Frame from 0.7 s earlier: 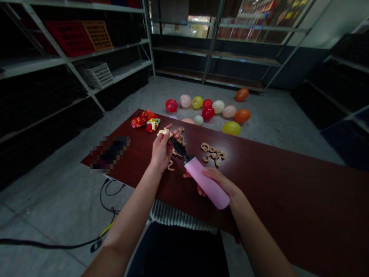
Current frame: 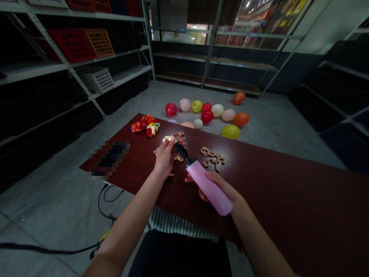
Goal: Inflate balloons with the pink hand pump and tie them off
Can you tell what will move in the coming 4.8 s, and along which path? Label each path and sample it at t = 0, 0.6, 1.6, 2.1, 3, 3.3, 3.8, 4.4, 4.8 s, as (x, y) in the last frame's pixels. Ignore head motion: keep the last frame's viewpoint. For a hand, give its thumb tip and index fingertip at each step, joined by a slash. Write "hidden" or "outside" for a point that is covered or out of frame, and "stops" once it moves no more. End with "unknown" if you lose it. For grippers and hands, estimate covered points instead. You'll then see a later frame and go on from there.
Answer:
pink hand pump: (205, 183) (206, 182) (189, 180) (188, 179) (197, 163) (197, 163) (205, 159) (211, 157) (201, 162)
pale yellow balloon: (169, 139) (172, 140) (151, 140) (150, 138) (155, 130) (133, 118) (141, 102) (172, 117) (146, 123)
left hand: (176, 137)/(177, 135) (176, 136)/(184, 141) (164, 126)/(172, 140) (160, 123)/(167, 140) (166, 124)/(169, 133) (151, 116)/(150, 126) (156, 97)/(160, 115) (188, 115)/(195, 131) (163, 119)/(171, 130)
right hand: (205, 173)/(190, 175) (205, 172)/(190, 174) (185, 197)/(184, 179) (185, 190)/(186, 177) (202, 178)/(204, 161) (205, 176)/(204, 160) (208, 172)/(210, 155) (210, 169)/(213, 153) (205, 174)/(206, 156)

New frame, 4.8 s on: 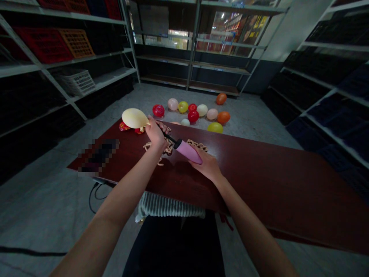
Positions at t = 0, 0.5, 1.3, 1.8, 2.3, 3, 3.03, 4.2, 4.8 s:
pink hand pump: (186, 150) (186, 149) (185, 148) (182, 151) (193, 143) (182, 151) (182, 152) (189, 147) (182, 152)
pale yellow balloon: (134, 118) (117, 103) (142, 117) (100, 101) (158, 102) (124, 120) (121, 119) (151, 112) (99, 107)
left hand: (150, 114)/(157, 123) (130, 100)/(138, 112) (159, 117)/(161, 126) (122, 102)/(128, 112) (172, 104)/(176, 117) (145, 118)/(147, 126) (142, 117)/(144, 125) (168, 110)/(171, 126) (126, 106)/(128, 117)
right hand: (190, 161)/(191, 146) (190, 160)/(191, 148) (189, 158)/(191, 145) (188, 161)/(188, 147) (194, 155)/(198, 143) (189, 161)/(188, 148) (189, 161)/(188, 148) (191, 158)/(194, 144) (189, 161)/(188, 149)

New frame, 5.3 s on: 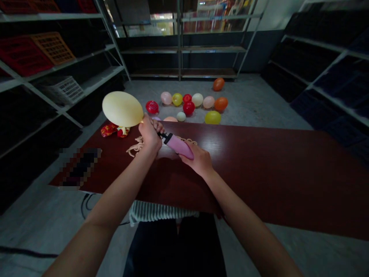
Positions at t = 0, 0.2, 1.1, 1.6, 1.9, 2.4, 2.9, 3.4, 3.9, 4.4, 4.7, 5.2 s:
pink hand pump: (177, 145) (178, 146) (170, 150) (189, 140) (181, 141) (169, 152) (182, 142) (181, 142) (169, 152) (182, 142) (187, 140) (175, 148)
pale yellow balloon: (123, 109) (124, 117) (40, 98) (151, 77) (131, 94) (45, 107) (101, 66) (133, 101) (74, 111) (66, 84) (118, 79) (113, 115)
left hand: (145, 109)/(149, 123) (149, 116)/(152, 129) (89, 94)/(95, 111) (174, 85)/(174, 107) (158, 96)/(160, 115) (96, 106)/(95, 118) (136, 74)/(143, 97) (158, 104)/(160, 117) (112, 112)/(111, 121) (101, 75)/(118, 96) (146, 82)/(152, 102) (143, 117)/(142, 127)
right hand: (181, 155)/(183, 142) (181, 156)/(183, 142) (182, 158)/(180, 146) (188, 151)/(190, 141) (185, 152)/(186, 141) (180, 158)/(177, 147) (186, 154)/(188, 140) (184, 153)/(186, 140) (180, 158)/(179, 147) (188, 152)/(190, 141) (189, 150)/(193, 140) (182, 156)/(183, 144)

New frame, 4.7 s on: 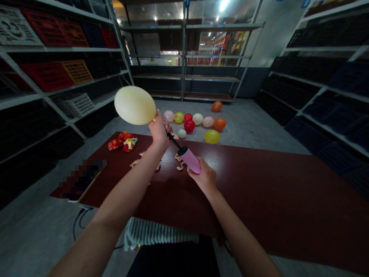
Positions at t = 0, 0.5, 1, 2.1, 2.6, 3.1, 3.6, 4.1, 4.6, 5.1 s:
pink hand pump: (189, 158) (177, 165) (172, 166) (174, 166) (177, 165) (189, 161) (176, 165) (173, 166) (184, 159) (177, 163)
pale yellow balloon: (135, 105) (125, 132) (68, 107) (113, 134) (67, 102) (144, 119) (118, 135) (64, 110) (136, 116) (122, 134)
left hand: (157, 108)/(161, 123) (150, 135)/(149, 144) (109, 110)/(113, 125) (142, 134)/(141, 145) (112, 102)/(122, 122) (170, 122)/(172, 138) (147, 136)/(146, 144) (110, 113)/(115, 125) (162, 116)/(165, 132) (147, 129)/(153, 139)
right hand: (190, 168)/(194, 158) (182, 173)/(185, 162) (179, 175)/(181, 162) (181, 174)/(183, 163) (184, 173)/(187, 161) (189, 170)/(195, 159) (182, 173)/(186, 162) (180, 173)/(183, 162) (186, 170)/(190, 158) (182, 173)/(184, 161)

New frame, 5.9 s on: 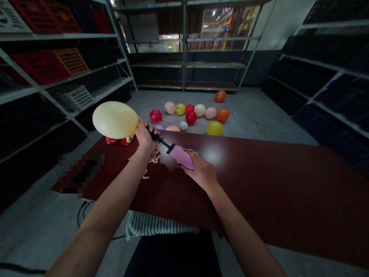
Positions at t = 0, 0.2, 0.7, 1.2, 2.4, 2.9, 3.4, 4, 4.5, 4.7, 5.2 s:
pink hand pump: (178, 154) (186, 153) (180, 156) (172, 160) (174, 159) (182, 155) (183, 154) (172, 162) (185, 156) (188, 155) (178, 154)
pale yellow balloon: (115, 120) (136, 116) (128, 116) (76, 111) (82, 107) (99, 92) (134, 102) (56, 100) (109, 80) (130, 107) (105, 119)
left hand: (140, 113)/(145, 126) (157, 117)/(161, 129) (155, 122)/(157, 132) (115, 113)/(118, 122) (120, 113)/(123, 122) (134, 103)/(139, 112) (161, 116)/(163, 128) (104, 107)/(110, 120) (151, 103)/(156, 119) (164, 116)/(169, 130) (141, 123)/(143, 130)

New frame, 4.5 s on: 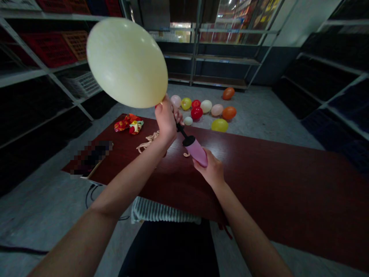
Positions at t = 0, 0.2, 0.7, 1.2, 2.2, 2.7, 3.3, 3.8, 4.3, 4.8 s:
pink hand pump: (194, 149) (197, 149) (186, 147) (182, 151) (187, 148) (182, 153) (202, 143) (186, 149) (185, 152) (204, 144)
pale yellow balloon: (127, 63) (145, 95) (118, 105) (61, 78) (115, 93) (46, 75) (157, 66) (113, 94) (55, 78) (147, 51)
left hand: (166, 92)/(170, 109) (177, 107)/(181, 121) (152, 113)/(154, 120) (116, 97)/(120, 106) (151, 107)/(156, 118) (110, 94)/(116, 105) (185, 94)/(189, 109) (153, 109)/(156, 120) (117, 94)/(122, 105) (184, 73)/(187, 94)

